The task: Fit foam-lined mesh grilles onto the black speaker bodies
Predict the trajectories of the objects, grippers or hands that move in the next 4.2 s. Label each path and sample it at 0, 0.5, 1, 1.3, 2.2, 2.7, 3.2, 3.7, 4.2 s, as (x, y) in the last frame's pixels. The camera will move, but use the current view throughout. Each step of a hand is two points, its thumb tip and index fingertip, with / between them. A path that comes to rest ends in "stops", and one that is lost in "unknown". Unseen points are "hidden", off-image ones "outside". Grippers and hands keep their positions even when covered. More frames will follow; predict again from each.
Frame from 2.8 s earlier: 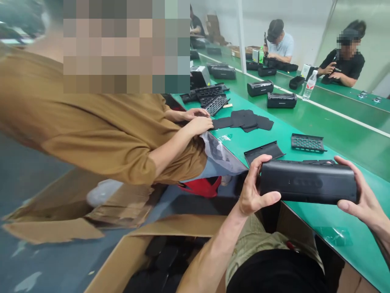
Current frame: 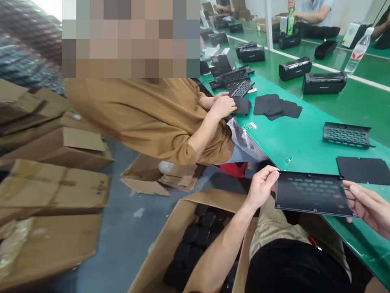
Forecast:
black curved mesh grille: (313, 194) (316, 209) (317, 209) (316, 209) (316, 208) stops
left hand: (278, 172)/(278, 176) (289, 197)/(287, 191) (292, 192)/(289, 191) (291, 191)/(289, 190) (291, 191)/(289, 189) (288, 189)/(287, 188) stops
right hand: (350, 187)/(341, 187) (340, 201)/(341, 209) (339, 206)/(338, 209) (338, 207)/(340, 209) (340, 204)/(342, 208) (339, 203)/(340, 208) stops

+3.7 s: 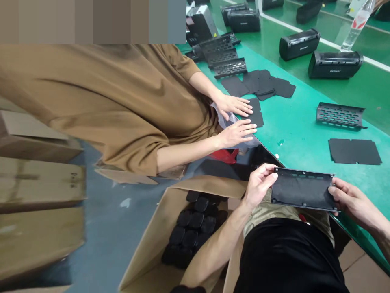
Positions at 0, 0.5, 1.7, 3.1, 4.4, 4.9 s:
black speaker body: (335, 65) (335, 65) (335, 65) hidden (291, 167) (327, 170)
black curved mesh grille: (304, 190) (303, 190) (278, 163) (296, 203) hidden hidden
left hand: (279, 174)/(278, 172) (277, 173)/(278, 171) (255, 131)/(261, 125) (282, 186)/(318, 177) (280, 171)/(286, 140) (275, 173)/(269, 113)
right hand: (328, 187)/(329, 193) (327, 187)/(328, 192) (332, 91)/(342, 73) unknown

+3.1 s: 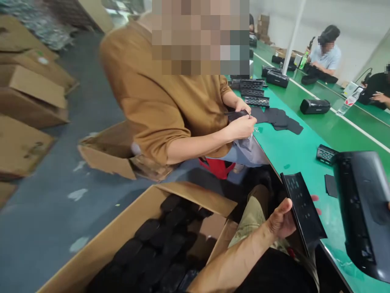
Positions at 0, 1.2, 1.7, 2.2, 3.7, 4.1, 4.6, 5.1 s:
black speaker body: hidden (298, 180) (328, 186) (355, 169) (338, 202) (351, 204) outside outside
black curved mesh grille: (303, 210) hidden hidden hidden (342, 202) (353, 204) outside outside
left hand: (289, 199)/(316, 200) (293, 183)/(295, 164) (292, 181)/(291, 141) (298, 168)/(318, 171) (308, 178)/(302, 180) (315, 185)/(310, 170) (313, 186)/(313, 188) (321, 193)/(325, 189)

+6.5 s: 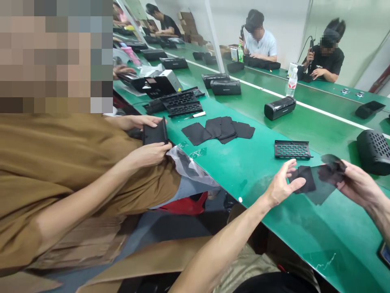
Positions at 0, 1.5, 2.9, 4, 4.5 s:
black curved mesh grille: (292, 150) (291, 152) (273, 251) stops
thin black foam sheet: (323, 179) (291, 150) (269, 250) (268, 252) (267, 253)
left hand: (303, 182)/(299, 166) (279, 144)/(275, 146) (246, 242)/(252, 223) stops
right hand: (341, 164)/(331, 164) (302, 144)/(305, 147) (294, 236)/(290, 231) (294, 241)/(289, 229) (293, 241)/(292, 228)

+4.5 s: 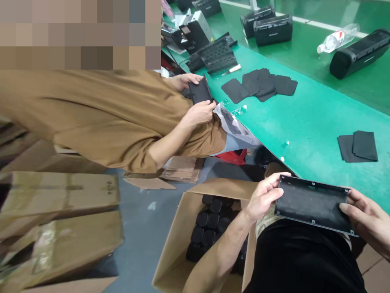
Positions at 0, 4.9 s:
black speaker body: (361, 54) (339, 163)
left hand: (287, 193)/(293, 177) (307, 200)/(320, 159)
right hand: (338, 201)/(332, 189) (334, 191)/(325, 140)

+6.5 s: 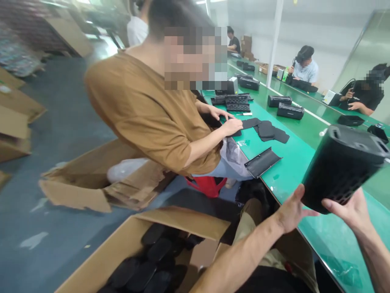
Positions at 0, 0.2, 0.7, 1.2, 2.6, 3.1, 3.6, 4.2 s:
black speaker body: (341, 169) (319, 183) (321, 197) (315, 200) (320, 207) (318, 210) (315, 213) (309, 218)
black curved mesh grille: hidden hidden hidden (313, 206) (320, 206) (318, 209) (315, 213) (309, 219)
left hand: (296, 181)/(310, 176) (296, 190)/(290, 156) (290, 199)/(288, 165) (294, 175)/(290, 175) (298, 189)/(295, 175) (292, 203)/(292, 175) (289, 222)/(289, 180) (281, 232)/(282, 185)
right hand: (321, 195)/(335, 165) (329, 205)/(331, 167) (344, 216)/(352, 185) (339, 206)/(337, 187) (341, 211)/(333, 209) (344, 219)/(335, 205) (340, 231)/(335, 206) (331, 244)/(330, 208)

